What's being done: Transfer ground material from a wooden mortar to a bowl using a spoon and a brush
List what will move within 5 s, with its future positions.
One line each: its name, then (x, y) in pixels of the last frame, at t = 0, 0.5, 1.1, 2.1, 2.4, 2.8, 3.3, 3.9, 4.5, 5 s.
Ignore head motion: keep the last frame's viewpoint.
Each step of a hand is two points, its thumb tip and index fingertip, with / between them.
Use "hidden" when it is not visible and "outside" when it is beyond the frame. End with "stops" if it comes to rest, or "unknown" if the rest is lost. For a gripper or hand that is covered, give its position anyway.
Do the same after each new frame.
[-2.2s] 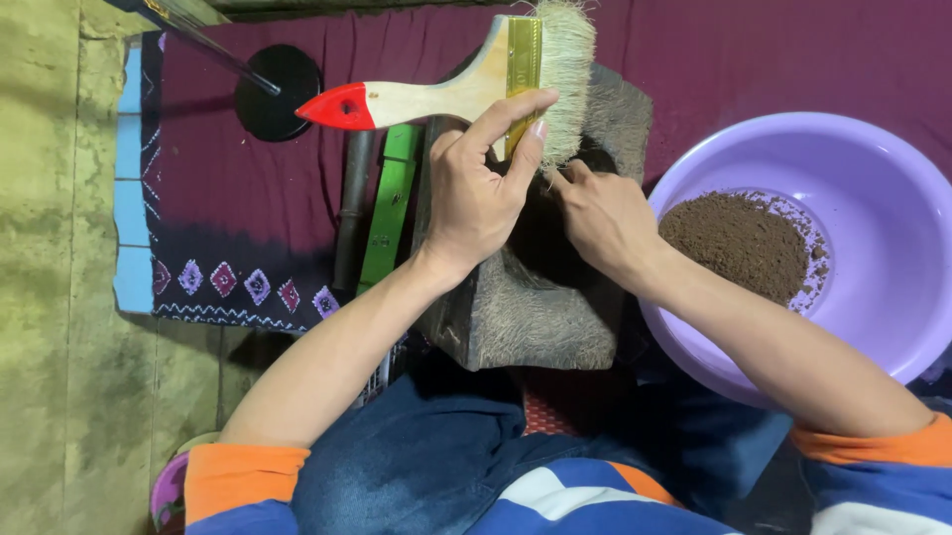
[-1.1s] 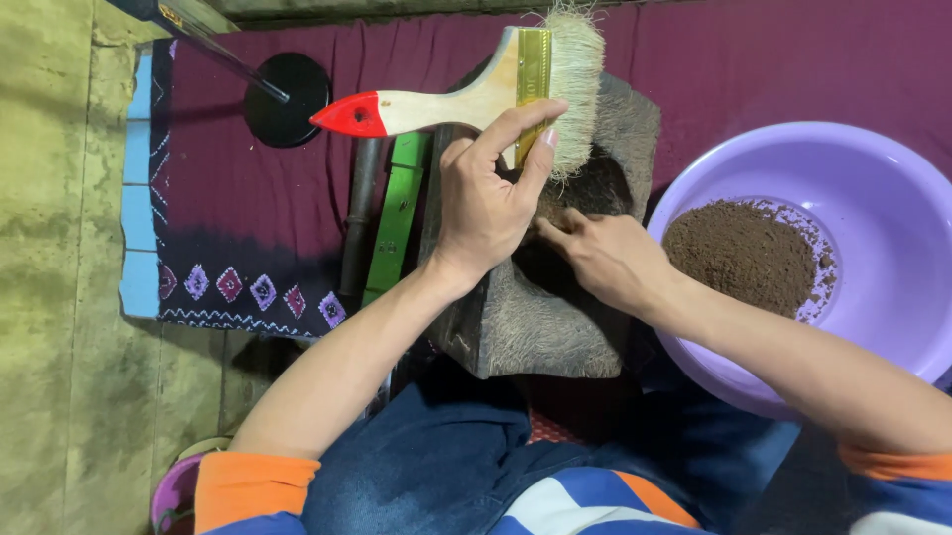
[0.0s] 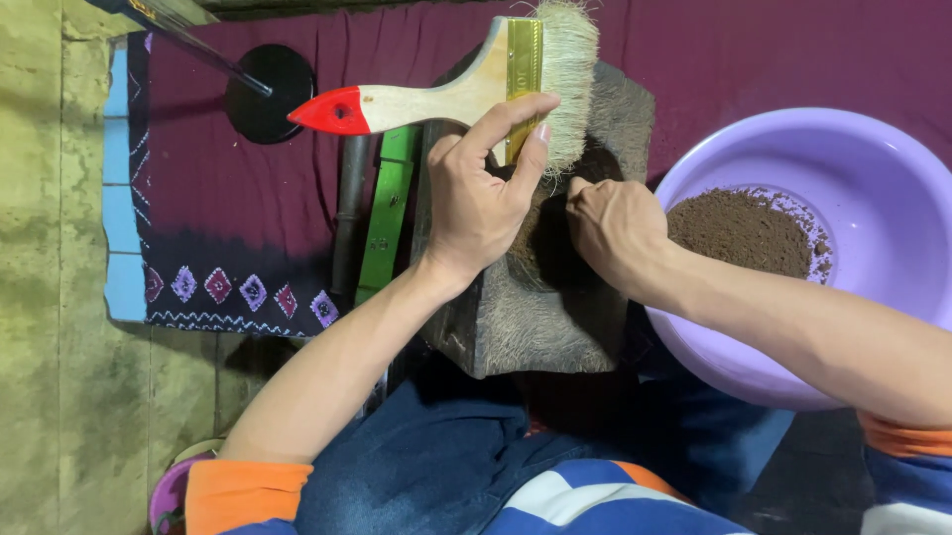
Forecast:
metal spoon: hidden (564, 223) (566, 235) (570, 233) (737, 262) (773, 226) (711, 220) (642, 212) (642, 204) (644, 201)
left hand: (545, 131)/(554, 105) (541, 134)/(553, 104) (543, 136)/(553, 106) (547, 131)/(560, 106) (551, 133)/(561, 110) (551, 136)/(561, 113) (564, 134)/(583, 117) (556, 134)/(574, 123) stops
right hand: (590, 203)/(592, 207) (583, 223)/(597, 232) (573, 235)/(603, 245) (573, 249)/(607, 266) (732, 278)/(751, 308) (816, 261)/(804, 246) (547, 238)/(525, 234) (547, 238)/(538, 235) (547, 226)/(553, 230) (552, 218)/(565, 219)

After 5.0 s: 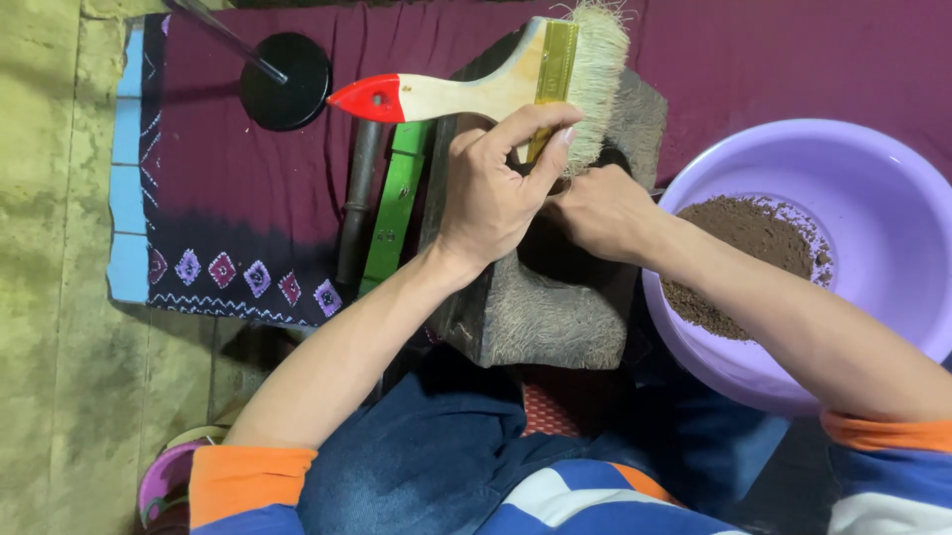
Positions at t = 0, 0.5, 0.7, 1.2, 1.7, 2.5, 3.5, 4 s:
wide paintbrush with red-tipped handle: (500, 91) (502, 91) (501, 92) (504, 93) (510, 92) (531, 94) (528, 93) (515, 92)
metal spoon: (652, 204) (655, 201) (669, 207) (673, 208) (661, 205) hidden (680, 179) (680, 191)
left hand: (571, 131)/(585, 120) (574, 131)/(588, 120) (574, 130)/(589, 122) (577, 138)/(589, 126) (584, 142)/(598, 121) (593, 148)/(608, 127) (594, 147)/(600, 134) (586, 142)/(593, 127)
right hand: (560, 216)/(572, 219) (559, 218)/(568, 224) (592, 233)/(601, 246) (593, 231)/(604, 241) (566, 231)/(567, 236) (560, 215)/(565, 218) (592, 208)/(608, 215) (580, 217)/(558, 210)

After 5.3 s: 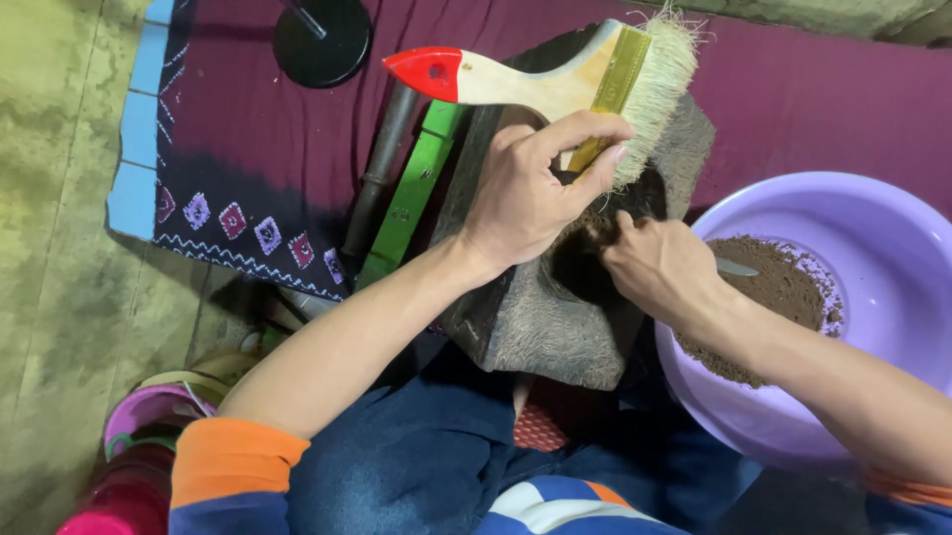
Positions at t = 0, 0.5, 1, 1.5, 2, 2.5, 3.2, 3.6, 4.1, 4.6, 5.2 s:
metal spoon: (720, 265) (722, 289) (730, 279) (722, 278) (739, 267) (717, 279) (707, 248) (696, 247) (751, 294) (821, 310) (921, 329)
left hand: (620, 152)/(636, 143) (617, 150)/(642, 144) (620, 156)/(632, 150) (625, 157)/(637, 151) (623, 155)/(632, 144) (626, 156)/(632, 140) (633, 155)/(641, 146) (623, 155)/(635, 152) (622, 161)/(638, 154) (630, 162)/(647, 155) (620, 163)/(640, 162)
right hand: (633, 261)/(623, 248) (632, 266)/(623, 252) (630, 255)/(619, 244) (611, 251)/(599, 239) (625, 233)/(599, 199) (610, 249)/(591, 207) (614, 209)/(597, 195) (698, 245)/(686, 227) (712, 271)/(702, 239) (766, 290)/(762, 253) (872, 313)/(889, 310)

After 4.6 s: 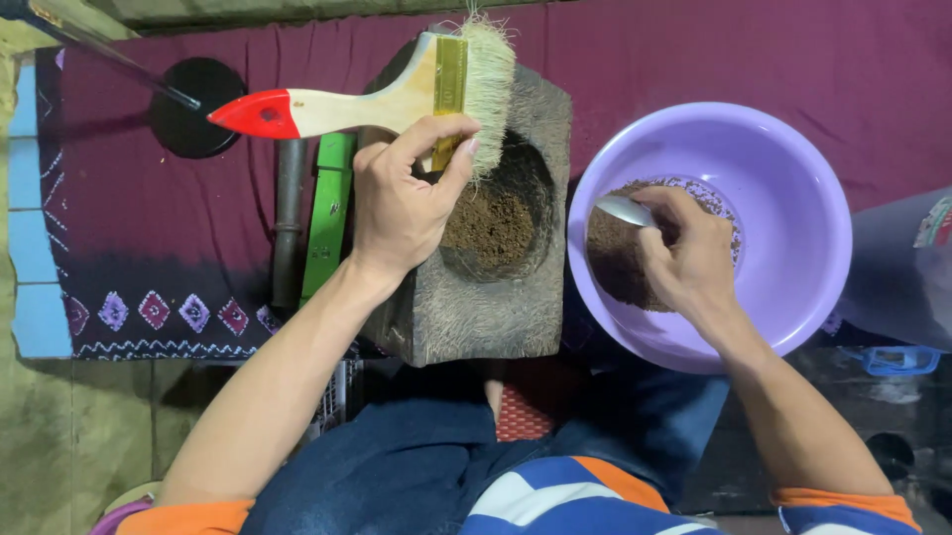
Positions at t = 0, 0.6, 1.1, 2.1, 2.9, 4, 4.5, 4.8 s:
wide paintbrush with red-tipped handle: (393, 107) (396, 111) (406, 113) (441, 124) (599, 129) (520, 201) (526, 187) (526, 186)
metal spoon: (646, 218) (756, 215) (743, 225) (743, 251) stops
left hand: (475, 142)/(484, 133) (472, 147)/(486, 141) (474, 147)/(488, 146) (484, 160)/(499, 153) (404, 122)/(390, 88) (424, 161)/(409, 104) stops
right hand: (650, 224)/(635, 192) (752, 219)/(765, 212) (747, 237)/(764, 216) (680, 239)/(681, 235) (548, 111)/(578, 98) (464, 187)/(491, 195) (476, 183)/(495, 175) (482, 206)/(490, 226)

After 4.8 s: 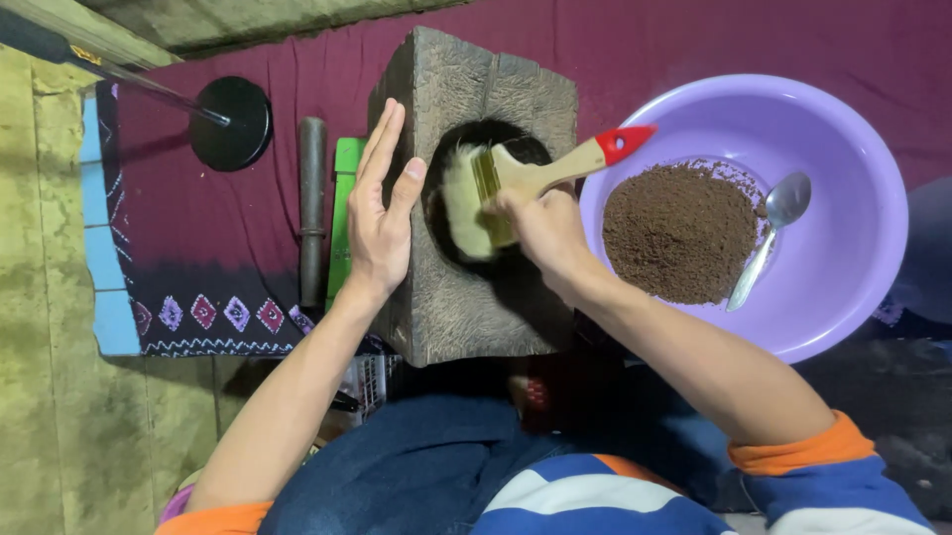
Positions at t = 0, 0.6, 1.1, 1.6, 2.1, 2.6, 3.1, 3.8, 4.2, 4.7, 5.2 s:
wide paintbrush with red-tipped handle: (527, 181) (513, 172) (506, 204) (487, 190) (498, 207) (501, 187) (610, 188) (790, 168) (677, 133) (467, 200) (498, 221)
purple plastic bowl: (742, 220) (742, 220) (742, 220) (742, 220) (742, 220) (742, 220) (742, 220) (740, 223) (728, 232) (722, 223) (712, 226)
left hand: (419, 162)/(401, 107) (417, 162)/(400, 109) (414, 162)/(399, 109) (413, 168)/(399, 115) (411, 168)/(395, 117) (428, 182)/(389, 117) (520, 333)/(512, 321) (672, 325)/(652, 360) (639, 325)/(649, 328) (611, 316)/(625, 321) (605, 316)/(619, 324)
right hand: (481, 204)/(494, 224) (465, 194)/(476, 196) (499, 237)/(516, 236) (457, 230)/(458, 208) (502, 195)/(479, 178) (481, 212)/(472, 175) (575, 204)/(554, 179) (720, 198)/(706, 167) (618, 168)/(601, 144) (446, 213)/(426, 208) (503, 228)/(489, 226)

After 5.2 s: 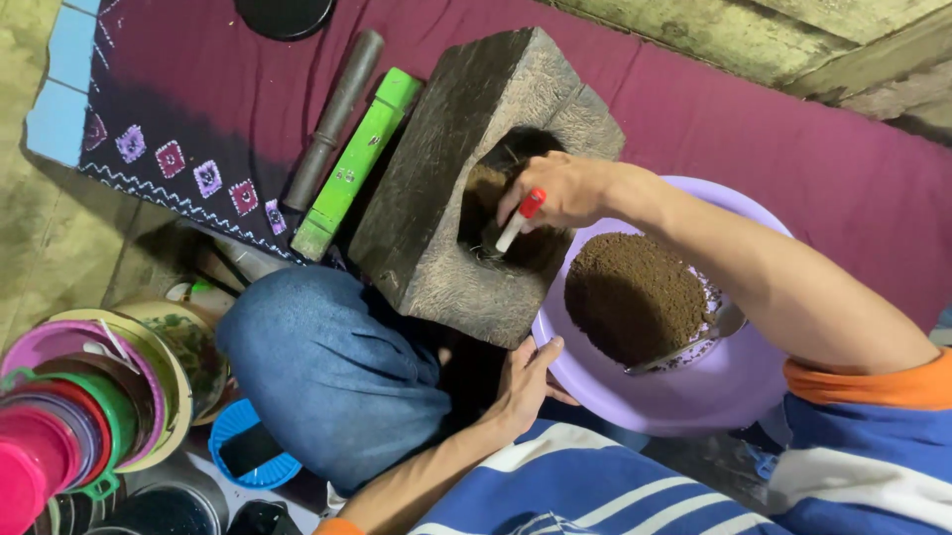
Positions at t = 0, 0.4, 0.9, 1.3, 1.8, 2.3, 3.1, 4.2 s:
wide paintbrush with red-tipped handle: (515, 223) (602, 266) (511, 202) (564, 263) (508, 196) (595, 255) (583, 267) (543, 238)
right hand: (517, 231)/(504, 222) (592, 263)/(577, 280) (491, 209)/(482, 203) (536, 231)/(556, 244) (492, 201)/(480, 192) (549, 239)/(544, 253) (605, 243)/(619, 267) (524, 244)/(527, 242)

